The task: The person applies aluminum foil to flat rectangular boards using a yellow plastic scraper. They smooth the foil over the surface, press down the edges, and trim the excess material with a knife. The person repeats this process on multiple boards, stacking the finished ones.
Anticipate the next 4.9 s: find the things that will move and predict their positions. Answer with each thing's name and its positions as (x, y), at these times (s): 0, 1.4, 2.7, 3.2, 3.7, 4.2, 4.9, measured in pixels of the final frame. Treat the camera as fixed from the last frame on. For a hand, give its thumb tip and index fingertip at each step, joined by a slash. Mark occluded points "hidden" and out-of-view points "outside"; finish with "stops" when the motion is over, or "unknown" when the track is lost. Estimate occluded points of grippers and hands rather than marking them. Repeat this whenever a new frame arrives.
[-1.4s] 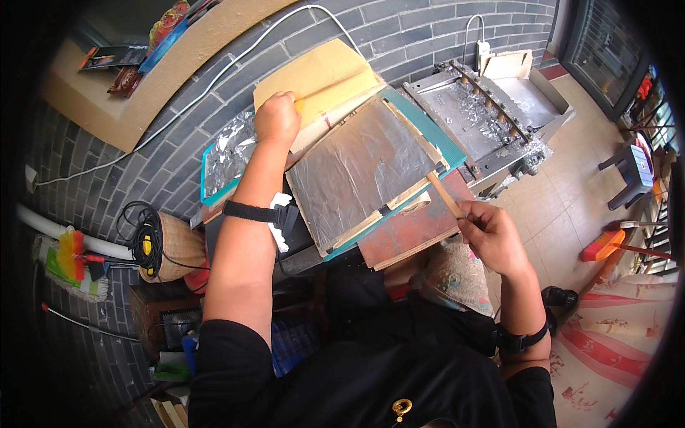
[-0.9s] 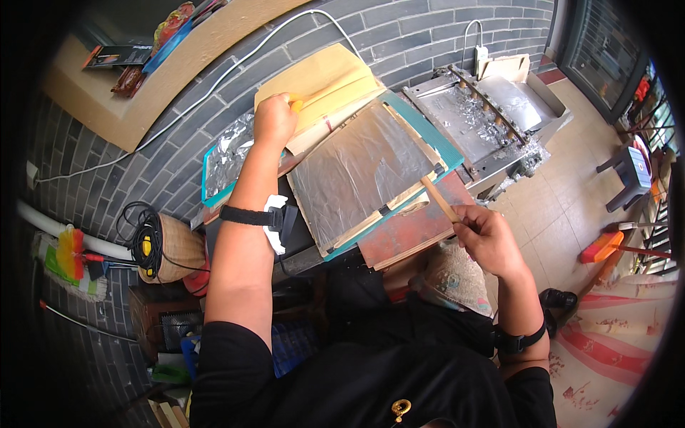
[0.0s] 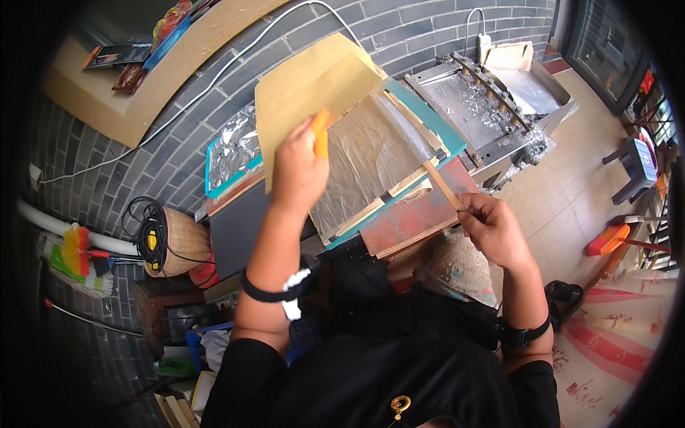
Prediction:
long flat bamboo stick: (443, 186) (405, 181) (411, 208) (377, 204) (368, 197) (356, 196) (370, 183)
yellow paper sheet: (310, 94) (350, 196) hidden hidden hidden hidden hidden
silver foil sheet: (366, 158) (371, 148) (288, 183) (280, 193) (264, 222) (266, 225) (273, 215)
left hand: (318, 133)/(321, 113) (355, 118)/(359, 120) (240, 183)/(242, 168) (228, 200)/(225, 186) (213, 231)/(215, 220) (220, 234)/(221, 227) (264, 225)/(269, 220)
right hand: (460, 215)/(453, 201) (463, 247)/(456, 227) (480, 268)/(469, 251) (440, 252)/(431, 238) (432, 241)/(421, 230) (422, 238)/(409, 224) (441, 238)/(427, 222)

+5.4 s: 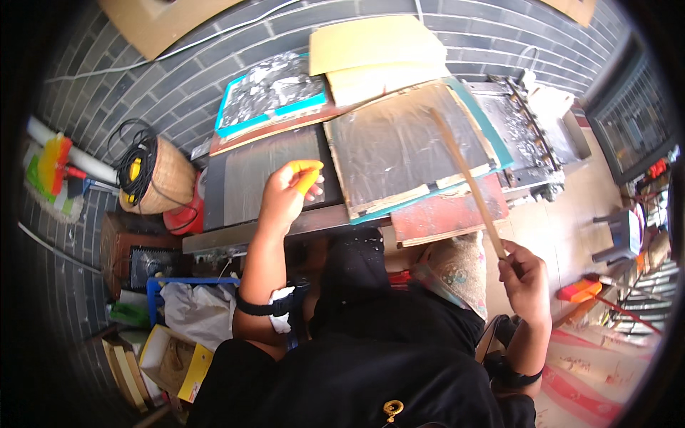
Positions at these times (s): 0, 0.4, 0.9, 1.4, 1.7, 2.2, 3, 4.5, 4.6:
long flat bamboo stick: (473, 184) (481, 204) (502, 203) (495, 226) (503, 219) (481, 180) (479, 186) (485, 190) (486, 191)
yellow paper sheet: hidden hidden hidden hidden hidden (393, 44) (393, 44) (402, 120) (403, 124)
silver foil sheet: (407, 148) (407, 148) (386, 134) (387, 127) (440, 138) (423, 147) (403, 144) (424, 163) (426, 165)
left hand: (313, 171)/(317, 166) (414, 166)/(410, 139) (456, 183)/(455, 148) (461, 153)/(454, 111) (440, 129)/(425, 85) (421, 106)/(406, 61) (398, 78)/(399, 58) (394, 162)/(402, 140) (396, 166)/(403, 145)
right hand: (501, 265)/(499, 246) (515, 285)/(515, 267) (538, 316)/(538, 295) (533, 307)/(532, 289) (537, 308)/(536, 290) (509, 255)/(505, 238) (488, 212)/(482, 199) (496, 222)/(492, 212) (497, 222)/(493, 212)

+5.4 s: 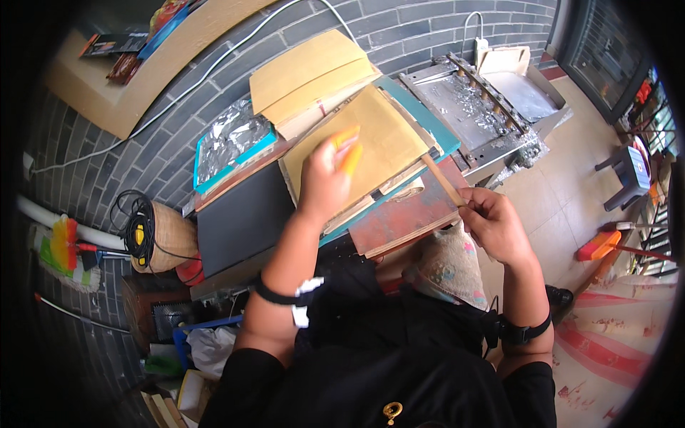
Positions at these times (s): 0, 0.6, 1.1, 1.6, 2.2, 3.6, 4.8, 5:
long flat bamboo stick: (443, 180) (423, 180) (437, 175) (428, 161) (411, 172) (384, 172) (539, 115) (536, 107)
yellow paper sheet: (369, 139) (334, 200) (322, 212) (317, 218) (316, 227) hidden hidden hidden
silver foil sheet: (362, 159) (345, 150) (307, 161) (290, 172) (267, 181) (230, 230) (268, 210) (268, 210)
left hand: (359, 145)/(357, 134) (333, 129)/(334, 125) (277, 139)/(284, 131) (254, 157)/(260, 148) (226, 174)/(231, 163) (204, 225)/(202, 221) (214, 241)/(214, 235) (213, 242)/(213, 236)
right hand: (460, 208)/(453, 196) (483, 249)/(474, 234) (496, 239)/(485, 225) (486, 224)/(475, 210) (467, 231)/(458, 217) (454, 228)/(439, 210) (580, 136)/(579, 137) (576, 143)/(575, 143)

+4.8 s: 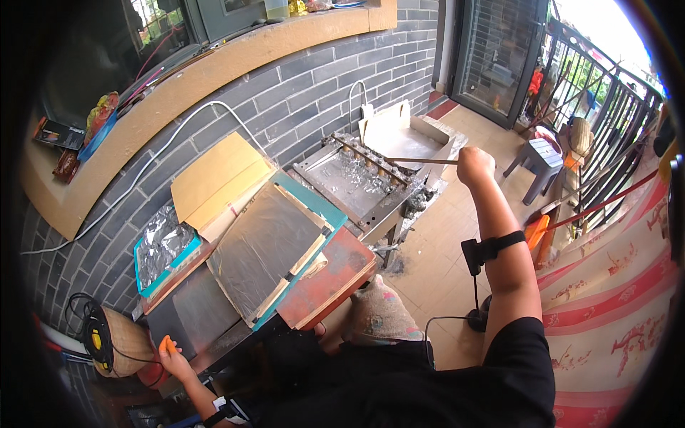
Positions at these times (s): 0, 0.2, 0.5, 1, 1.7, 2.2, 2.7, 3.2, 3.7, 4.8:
long flat bamboo stick: (423, 160) (417, 155) (377, 181) (453, 116) (411, 130) (391, 167) (353, 234) (357, 255) (378, 271) (367, 261)
silver foil sheet: (265, 248) (265, 248) (265, 248) (265, 248) (265, 248) (265, 248) (265, 248) (254, 244) (255, 248) (244, 240)
left hand: (167, 340)/(166, 335) (166, 341)/(165, 335) (179, 308)/(173, 301) (194, 323)/(186, 314) (197, 332)/(188, 322) (196, 326)/(187, 318) (227, 280)/(212, 264) (314, 260)/(297, 235) (315, 260)/(298, 235) (297, 233)/(271, 200)
right hand: (466, 162)/(465, 163) (462, 170)/(461, 171) (427, 223)/(424, 223) (450, 161)/(453, 164) (432, 157)/(438, 165) (475, 103)/(477, 103) (414, 285)/(407, 274) (427, 306)/(414, 289) (463, 316)/(448, 301) (453, 310)/(436, 293)

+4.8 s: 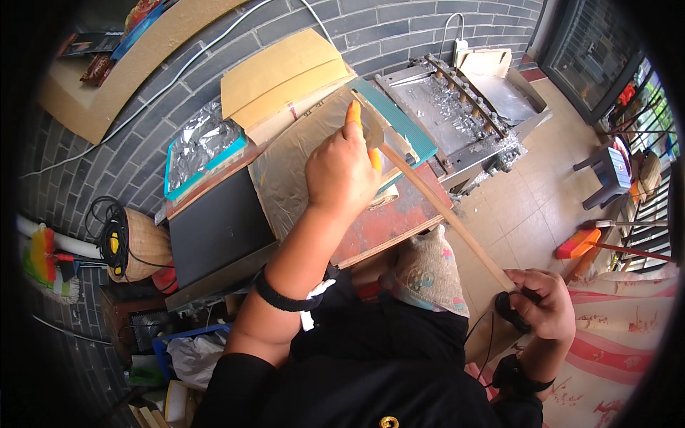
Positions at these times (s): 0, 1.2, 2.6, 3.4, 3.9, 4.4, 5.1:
long flat bamboo stick: (444, 211) (415, 188) (416, 187) (420, 189) (419, 187) (385, 210) (413, 146)
yellow paper sheet: (280, 71) (280, 71) (282, 90) (326, 153) (323, 148) (307, 210) (295, 214)
silver foil sheet: (300, 150) (340, 162) (333, 165) hidden hidden (316, 151) (291, 161)
left hand: (369, 153)/(346, 107) (327, 135)/(321, 107) (281, 143)/(282, 121) (327, 200)/(325, 176) (340, 180)/(326, 150) (308, 136)/(307, 132) (261, 144)/(271, 137)
right hand: (516, 302)/(507, 277) (435, 220)/(429, 204) (435, 219)/(428, 203) (439, 218)/(431, 201) (438, 217)/(428, 202) (476, 273)/(463, 256) (491, 116)/(507, 120)

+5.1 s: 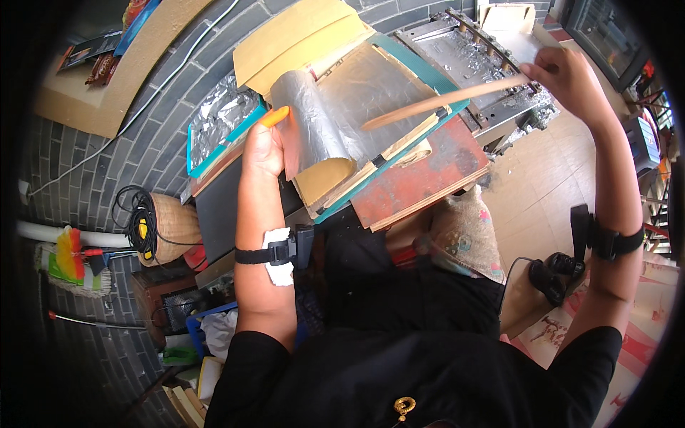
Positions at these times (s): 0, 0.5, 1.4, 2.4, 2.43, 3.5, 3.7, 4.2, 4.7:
long flat bamboo stick: (444, 100) (433, 109) (390, 118) (378, 151) (378, 151) (371, 147) (372, 142) (372, 138) (366, 138)
yellow paper sheet: (323, 177) (317, 188) (317, 188) (316, 184) (316, 184) (317, 184) (317, 186) (315, 199) (317, 201)
silver foil sheet: (316, 123) (299, 137) (301, 132) (309, 127) (309, 127) (313, 128) (311, 129) (287, 146) (280, 153)
left hand: (283, 107)/(292, 100) (256, 123)/(267, 110) (259, 120)/(269, 107) (270, 110)/(280, 99) (271, 110)/(280, 98) (275, 107)/(282, 96) (272, 111)/(281, 99) (232, 140)/(242, 126) (230, 156)/(230, 143)
right hand: (525, 68)/(541, 73) (496, 65)/(517, 68) (453, 199)/(441, 159) (426, 211)/(423, 227) (426, 212)/(424, 227) (416, 208)/(397, 198) (415, 200)/(394, 188) (417, 196)/(394, 178) (410, 201)/(393, 176)

